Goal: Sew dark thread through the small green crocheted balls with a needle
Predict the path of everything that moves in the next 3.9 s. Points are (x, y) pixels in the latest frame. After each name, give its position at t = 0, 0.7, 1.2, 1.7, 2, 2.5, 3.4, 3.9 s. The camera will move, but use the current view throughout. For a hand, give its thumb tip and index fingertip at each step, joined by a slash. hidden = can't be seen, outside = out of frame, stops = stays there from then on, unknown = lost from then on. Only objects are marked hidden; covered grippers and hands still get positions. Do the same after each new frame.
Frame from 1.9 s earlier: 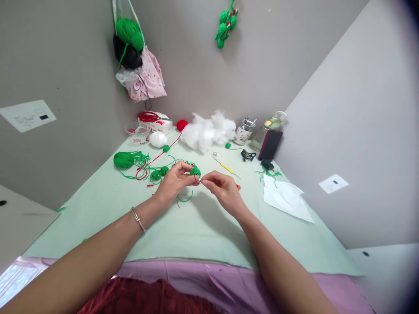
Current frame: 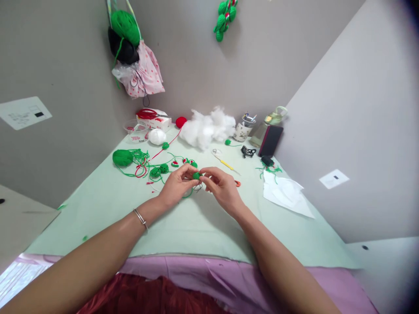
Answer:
small green crocheted ball: (196, 175) (203, 185) (201, 187) (204, 188) (200, 175) stops
sewing needle with dark thread: (202, 176) (210, 174) (219, 160) (228, 158) (221, 160) (208, 174) (205, 177) (204, 176)
left hand: (202, 182)/(198, 176) (207, 190)/(204, 184) (203, 194)/(205, 186) (204, 197)/(207, 186) (202, 181)/(198, 171) (200, 182)/(199, 173) (202, 182)/(201, 174) (204, 181)/(201, 175)
right hand: (202, 177)/(200, 175) (210, 168)/(212, 172) (223, 161)/(223, 168) (232, 157)/(233, 163) (224, 161)/(224, 167) (209, 171)/(212, 175) (205, 179)/(206, 182) (205, 183)/(204, 183)

